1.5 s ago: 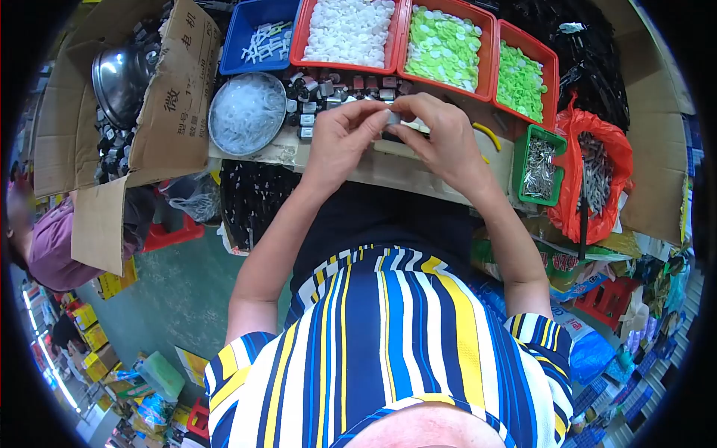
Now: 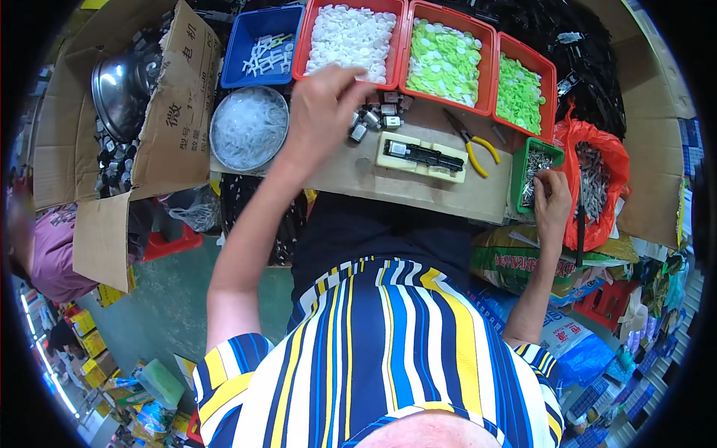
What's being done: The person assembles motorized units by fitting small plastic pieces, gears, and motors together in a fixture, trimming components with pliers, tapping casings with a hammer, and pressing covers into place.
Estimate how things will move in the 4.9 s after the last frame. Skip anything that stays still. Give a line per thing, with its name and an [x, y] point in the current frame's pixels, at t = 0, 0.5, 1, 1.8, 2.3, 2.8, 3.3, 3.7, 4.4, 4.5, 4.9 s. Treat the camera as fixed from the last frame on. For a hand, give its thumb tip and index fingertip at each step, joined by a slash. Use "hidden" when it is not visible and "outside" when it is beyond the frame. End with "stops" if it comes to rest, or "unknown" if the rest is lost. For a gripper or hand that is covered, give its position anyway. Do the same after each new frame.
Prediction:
white plastic gear: hidden hidden [389, 105] [427, 154] [426, 168] [424, 165] [423, 166] [413, 153] stops
thin metal pin: hidden hidden hidden [532, 167] [436, 166] [432, 169] [429, 164] [416, 154] [414, 151] [417, 152] hidden
left hand: [367, 87]/[363, 73] [349, 41]/[344, 36] [389, 98]/[386, 95] [421, 151]/[425, 147] [415, 163]/[418, 159] [411, 161]/[416, 151] [419, 173]/[419, 152] [400, 177]/[409, 157] [405, 176]/[414, 158] [408, 174]/[415, 157] [417, 144]/[422, 127]
right hand: [539, 180]/[541, 175] [540, 185]/[543, 181] [536, 178]/[539, 173] [533, 171]/[531, 166] [442, 170]/[442, 163] [439, 173]/[442, 162] [432, 167]/[438, 163] [423, 155]/[426, 148] [423, 155]/[428, 147] [428, 157]/[432, 150] [546, 180]/[550, 173]

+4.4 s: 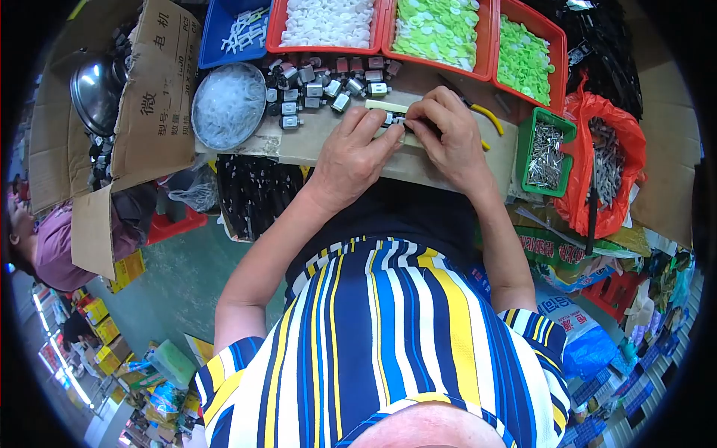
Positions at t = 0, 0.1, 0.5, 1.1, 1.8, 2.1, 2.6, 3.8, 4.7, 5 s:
pale green plastic gear: hidden hidden hidden hidden [489, 64] [477, 86] [473, 95] [460, 98] [455, 117] [451, 121]
thin metal pin: hidden hidden hidden hidden hidden [486, 102] [477, 103] [464, 107] [461, 119] [456, 122]
left hand: [392, 148]/[400, 127] [395, 145]/[402, 127] [401, 111]/[406, 92] [465, 60]/[477, 57] [481, 64]/[476, 56] [473, 80]/[469, 81] [464, 100]/[463, 93] [450, 103]/[449, 96] [445, 117]/[448, 110] [444, 123]/[443, 124]
right hand: [412, 124]/[416, 116] [417, 126]/[422, 118] [555, 157]/[560, 149] [549, 155]/[552, 149] [556, 147]/[559, 145] [494, 114]/[501, 110] [484, 117]/[492, 114] [474, 121]/[481, 116] [474, 126]/[479, 121] [462, 129]/[468, 122]

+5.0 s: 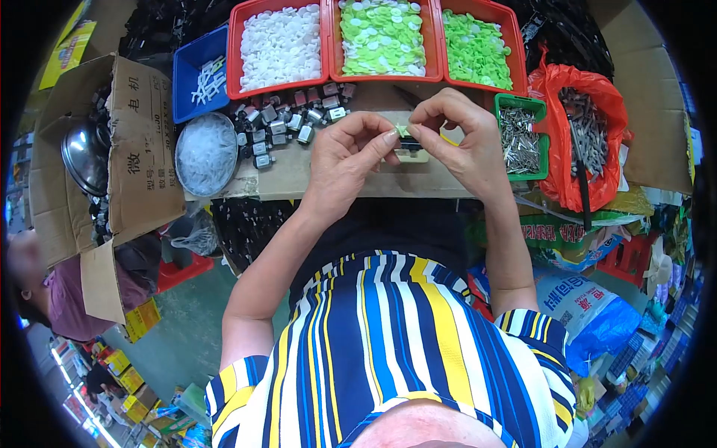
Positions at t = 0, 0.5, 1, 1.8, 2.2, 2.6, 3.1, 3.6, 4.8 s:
pale green plastic gear: [400, 131] [371, 135] [368, 143] [369, 141] hidden hidden hidden hidden hidden
thin metal pin: [407, 130] [377, 132] hidden hidden hidden hidden hidden hidden hidden
bright green plastic gear: hidden hidden hidden hidden hidden hidden [450, 89] [391, 104] [381, 131]
thin metal pin: hidden hidden hidden hidden hidden [522, 135] [480, 104] [398, 104] [386, 131]
left hand: [394, 134]/[396, 135] [367, 144]/[371, 140] [368, 169]/[371, 152] [375, 167]/[377, 151] [477, 74]/[474, 67] [482, 69]/[479, 63] [439, 79]/[448, 81] [374, 99]/[388, 94] [385, 148]/[382, 119]
right hand: [414, 135]/[419, 127] [385, 142]/[387, 136] [381, 144]/[385, 139] [501, 126]/[502, 117] [521, 136]/[522, 134] [526, 140]/[531, 137] [485, 107]/[491, 100] [404, 108]/[409, 100] [392, 136]/[394, 126]

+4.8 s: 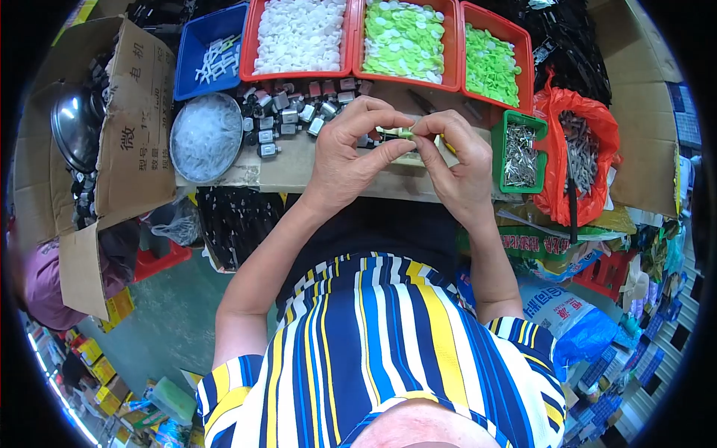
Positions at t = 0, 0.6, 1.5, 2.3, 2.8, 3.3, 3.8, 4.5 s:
bright green plastic gear: [406, 133] [392, 143] stops
white cross-shaped plastic piece: hidden hidden hidden hidden hidden [227, 42] [190, 100] [196, 132]
left hand: [408, 150]/[408, 121] [381, 174]/[390, 154] [374, 174]/[391, 149] [283, 126]/[278, 106] [228, 64]/[221, 53] [219, 44]/[216, 36] [193, 103]/[189, 96] [196, 132]/[192, 127]
right hand: [416, 139]/[420, 129] [404, 144]/[408, 141] [404, 160]/[405, 155] [578, 143]/[582, 129] [583, 143]/[584, 140] [591, 145]/[591, 142] [585, 133]/[585, 127] [584, 126]/[580, 118]

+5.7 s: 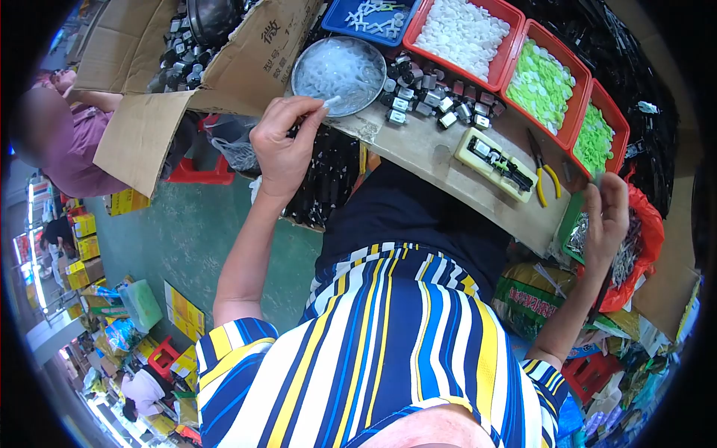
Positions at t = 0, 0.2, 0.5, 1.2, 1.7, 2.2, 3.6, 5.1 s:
white cross-shaped plastic piece: [330, 102] [383, 106] [452, 125] [482, 151] [503, 169] [511, 167] hidden hidden
gray plastic bar: [598, 179] [534, 174] [493, 153] [501, 166] [516, 180] [530, 177] [535, 184] hidden
black plastic casing cover: hidden hidden hidden hidden hidden hidden [631, 150] [499, 161]
left hand: [321, 112]/[319, 105] [362, 109]/[360, 97] [440, 125]/[438, 112] [475, 150]/[475, 139] [492, 177]/[500, 159] [495, 168]/[502, 153] [518, 179]/[523, 165] [484, 110]/[490, 86]
right hand: [591, 186]/[598, 173] [531, 177]/[535, 169] [491, 166]/[497, 158] [511, 172]/[511, 169] [523, 183]/[520, 183] [540, 178]/[537, 182] [632, 153]/[634, 164] [518, 183]/[531, 175]

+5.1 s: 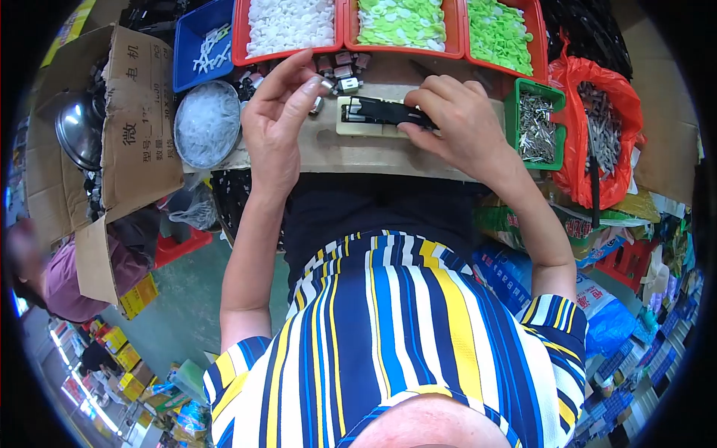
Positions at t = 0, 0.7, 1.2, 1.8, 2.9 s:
black plastic casing cover: [390, 111] [384, 113] [419, 119] stops
left hand: [306, 84]/[310, 53] [346, 121]/[337, 91] [412, 165]/[402, 98] [406, 159]/[398, 97] [412, 163]/[389, 98]
right hand: [410, 126]/[419, 110] [400, 127]/[402, 99] [597, 147]/[606, 140] [660, 214]/[661, 212] [627, 138]/[639, 134]

